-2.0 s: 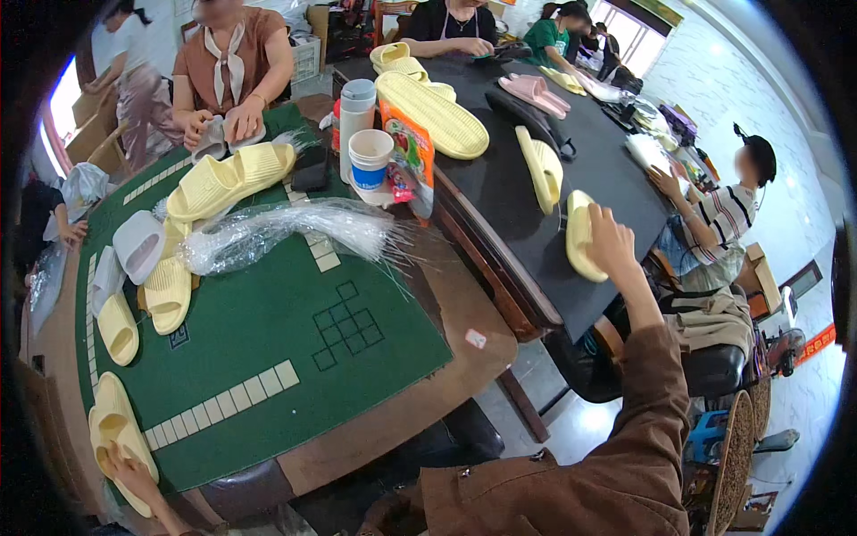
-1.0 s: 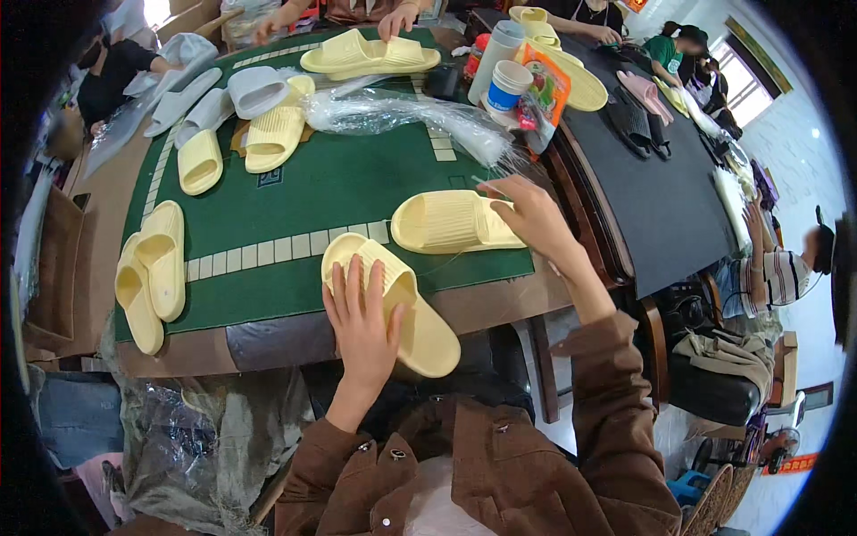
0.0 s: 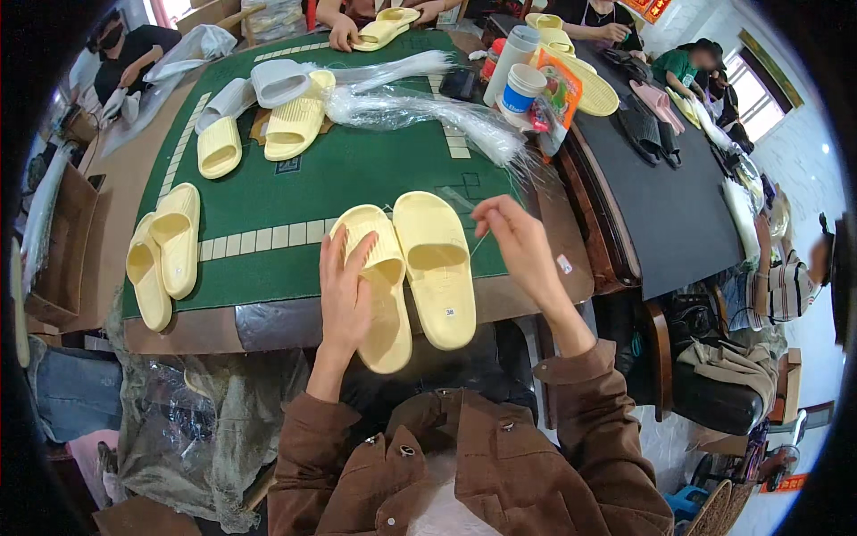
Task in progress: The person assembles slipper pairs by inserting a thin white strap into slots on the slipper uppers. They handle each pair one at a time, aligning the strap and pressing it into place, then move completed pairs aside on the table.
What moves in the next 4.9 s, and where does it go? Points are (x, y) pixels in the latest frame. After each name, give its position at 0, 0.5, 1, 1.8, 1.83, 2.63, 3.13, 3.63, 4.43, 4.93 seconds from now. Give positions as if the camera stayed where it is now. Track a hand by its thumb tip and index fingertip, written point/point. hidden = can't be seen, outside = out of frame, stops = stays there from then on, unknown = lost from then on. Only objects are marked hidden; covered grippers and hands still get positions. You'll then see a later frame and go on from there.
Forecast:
thin white plastic strap: (469, 214) (371, 264) (377, 314) (418, 310) (418, 310) hidden hidden hidden hidden (402, 204)
left hand: (356, 278)/(369, 238) (348, 287)/(349, 265) (361, 296)/(362, 295) (400, 309)/(378, 277) (402, 305)/(380, 273) (422, 266)/(398, 266) (434, 302)/(398, 258) (430, 294)/(395, 259) (425, 277)/(397, 268) (423, 279)/(397, 266)
right hand: (490, 218)/(478, 217) (401, 270)/(391, 243) (415, 337)/(395, 311) (445, 326)/(435, 311) (443, 321)/(434, 306) (433, 276)/(425, 255) (430, 289)/(420, 251) (439, 279)/(426, 256) (445, 265)/(432, 241) (393, 179)/(393, 183)

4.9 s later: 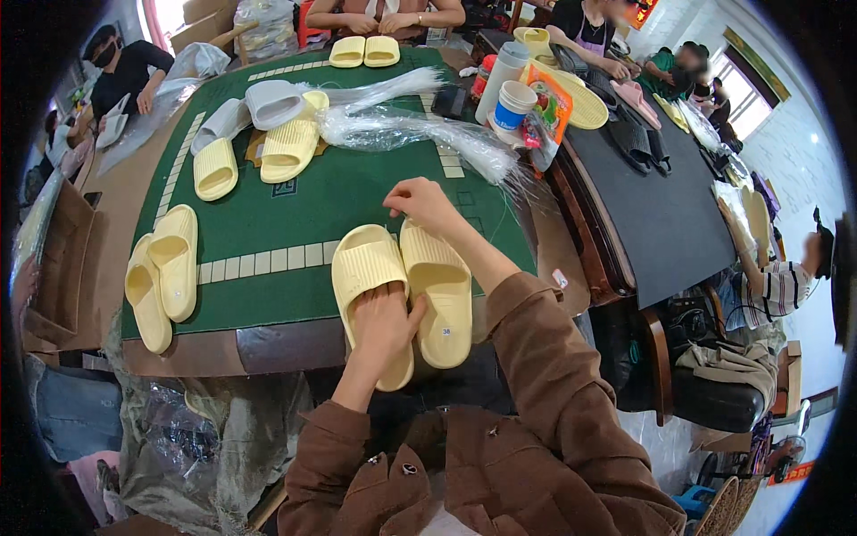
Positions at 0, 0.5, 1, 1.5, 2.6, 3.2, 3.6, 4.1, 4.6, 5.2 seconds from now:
thin white plastic strap: (399, 225) (386, 238) (393, 222) (401, 214) stops
left hand: (422, 298)/(396, 286) (416, 295)/(388, 289) (383, 281)/(375, 256) (387, 214)/(383, 213) (391, 210)/(392, 207) (388, 209)/(390, 206) (388, 209)/(391, 205) (386, 213)/(389, 211) (389, 210)/(389, 210) (384, 210)/(383, 214)
right hand: (390, 200)/(390, 204) (380, 224)/(378, 229) (394, 199)/(389, 203) (400, 201)/(399, 202) (406, 200)/(405, 196) (403, 202)/(403, 200) (403, 204)/(403, 201) (402, 207)/(402, 205) (400, 212)/(401, 208) (393, 215)/(398, 211)

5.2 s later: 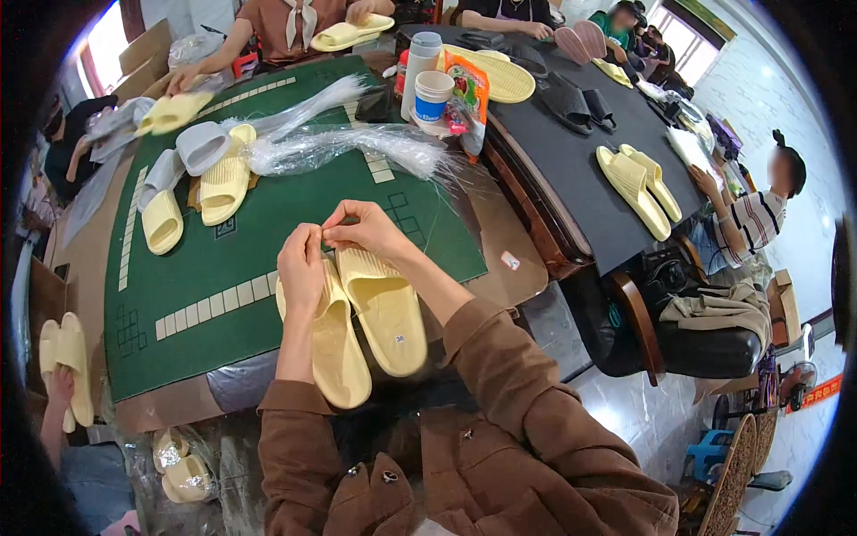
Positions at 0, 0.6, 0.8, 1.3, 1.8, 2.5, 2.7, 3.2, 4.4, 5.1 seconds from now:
yellow slipper: (329, 328) (339, 326) (324, 324) (283, 320) (125, 361) (124, 374) stops
yellow slipper: (382, 304) (382, 304) (385, 296) (346, 303) (151, 335) (144, 341) stops
yellow slipper: (632, 190) (632, 190) (632, 190) (625, 187) (520, 221) (348, 303) (354, 300) (303, 327) (338, 328) (339, 331)
yellow slipper: (652, 180) (652, 180) (652, 180) (652, 180) (582, 189) (404, 264) (407, 265) (360, 304) (383, 293) (383, 293)
bundle of white plastic straps in clear wrap: (348, 142) (348, 142) (348, 142) (348, 142) (348, 142) (348, 142) (348, 142) (348, 142) (348, 142) (354, 161)
thin white plastic strap: (323, 233) (340, 235) (340, 235) hidden hidden hidden hidden hidden hidden hidden
left hand: (316, 231)/(317, 234) (325, 229)/(324, 218) (361, 286)/(348, 252) (318, 311)/(326, 279) (138, 342)/(131, 311) (318, 289)/(291, 256) (335, 293)/(305, 256) (286, 313)/(283, 272) (375, 297)/(371, 259) (382, 211)/(379, 185)
right hand: (325, 233)/(330, 228) (378, 191)/(372, 186) (530, 160)/(526, 154) (617, 181)/(623, 186) (530, 246)/(535, 240) (400, 259)/(401, 229) (417, 255)/(411, 219) (382, 273)/(371, 241) (428, 263)/(430, 255) (614, 236)/(606, 227)

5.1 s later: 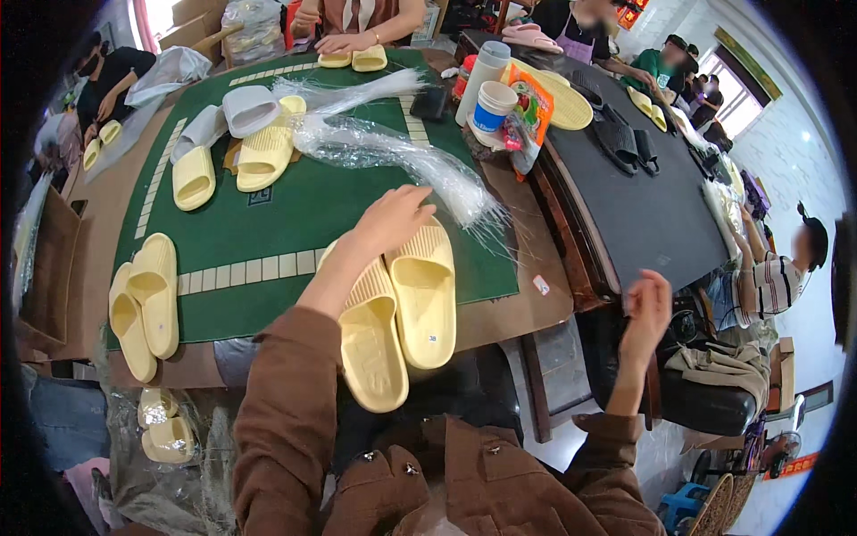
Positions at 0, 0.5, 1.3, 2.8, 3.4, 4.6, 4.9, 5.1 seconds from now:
thin white plastic strap: (377, 228) (377, 228) (377, 228) (370, 207) (377, 216) (380, 213) (382, 216) (370, 226)
thin white plastic strap: (589, 292) (624, 373) hidden hidden hidden hidden hidden hidden
left hand: (427, 212)/(428, 185) (468, 206)/(472, 177) (348, 297)/(353, 294) (371, 215)/(376, 224) (374, 220)/(375, 227) (377, 224)/(377, 229) (408, 272)/(403, 239) (423, 314)/(425, 268)
right hand: (647, 282)/(641, 271) (710, 313)/(702, 301) (448, 228)/(441, 221) (379, 212)/(381, 208) (387, 208)/(389, 206) (392, 201)/(392, 199) (395, 199)/(394, 195) (404, 194)/(396, 186)

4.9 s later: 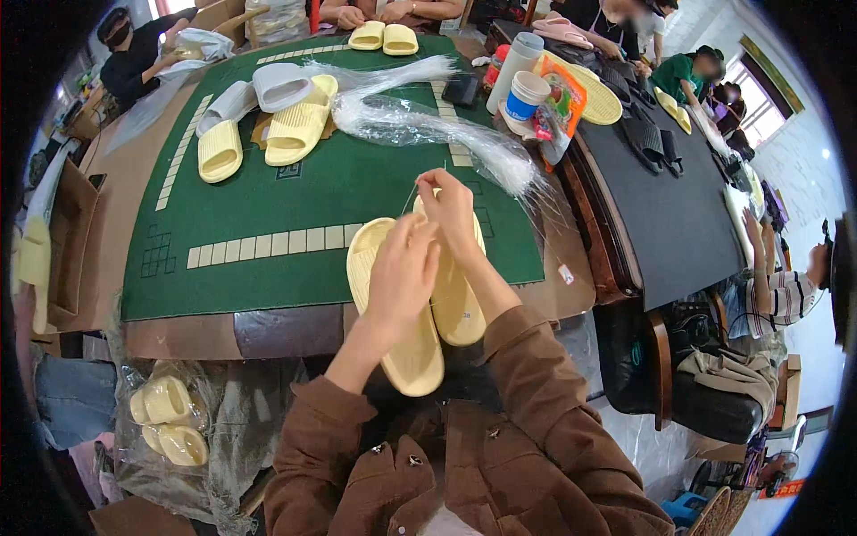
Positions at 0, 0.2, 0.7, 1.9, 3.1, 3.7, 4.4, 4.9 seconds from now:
yellow slipper: (395, 307) (393, 306) (382, 297) (137, 290) stops
yellow slipper: (453, 277) (455, 275) (446, 264) (174, 254) stops
black slipper: (671, 149) (671, 149) (671, 149) (664, 146) (589, 276) (454, 261) (370, 277) (387, 280)
black slipper: (644, 139) (644, 139) (644, 139) (644, 139) (578, 198) (469, 205) (434, 268) (451, 284)
thin white plastic strap: hidden hidden hidden (626, 239) (520, 181) (475, 208) (435, 232) hidden
left hand: (435, 252)/(432, 219) (448, 295)/(453, 248) (443, 292)/(433, 254) (230, 268)/(224, 239) (360, 286)/(362, 255) (428, 276)/(397, 230) (343, 254)/(339, 222) (375, 237)/(374, 219)
right hand: (423, 181)/(422, 177) (433, 176)/(424, 168) (556, 201)/(551, 175) (663, 171)/(663, 163) (538, 195)/(507, 208) (491, 183)/(485, 170) (466, 238)/(464, 232) (474, 143)/(442, 138)

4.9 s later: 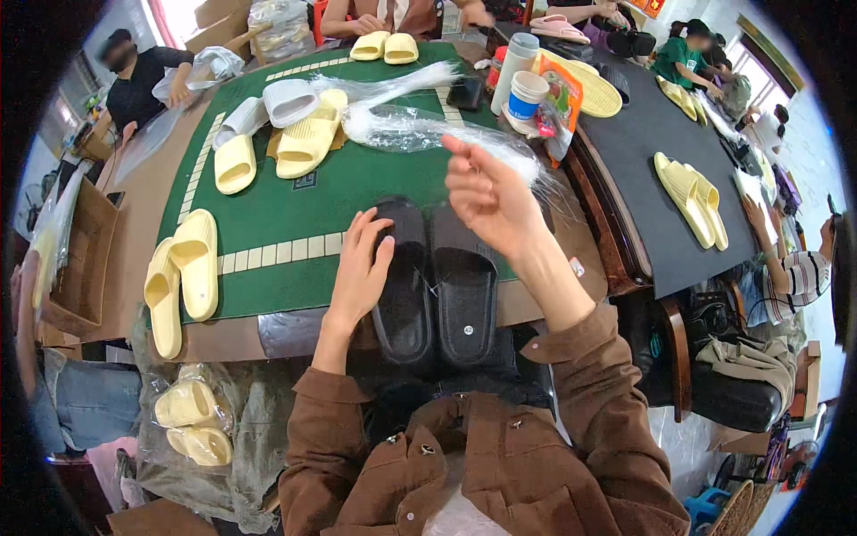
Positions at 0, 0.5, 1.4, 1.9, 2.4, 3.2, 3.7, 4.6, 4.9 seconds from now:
black slipper: (400, 279) (394, 272) (394, 272) (394, 272) (394, 272) (396, 280) (398, 278) (407, 295) (407, 295)
thin white plastic strap: hidden hidden hidden (591, 182) (444, 325) (443, 270) (428, 197) (424, 178) (422, 184)
left hand: (387, 239)/(386, 222) (449, 294)/(451, 260) outside (443, 383)/(435, 339) (404, 322)/(399, 316) (439, 274)/(414, 262) (441, 272)/(416, 254) (413, 228)/(406, 221) (414, 195)/(412, 194)
right hand: (472, 144)/(442, 142) (495, 157)/(474, 146) (664, 127)/(659, 87) (599, 191)/(575, 160) (565, 236)/(531, 222) (458, 272)/(452, 261) (438, 198)/(438, 197) (436, 186)/(437, 188) (428, 191)/(431, 192)

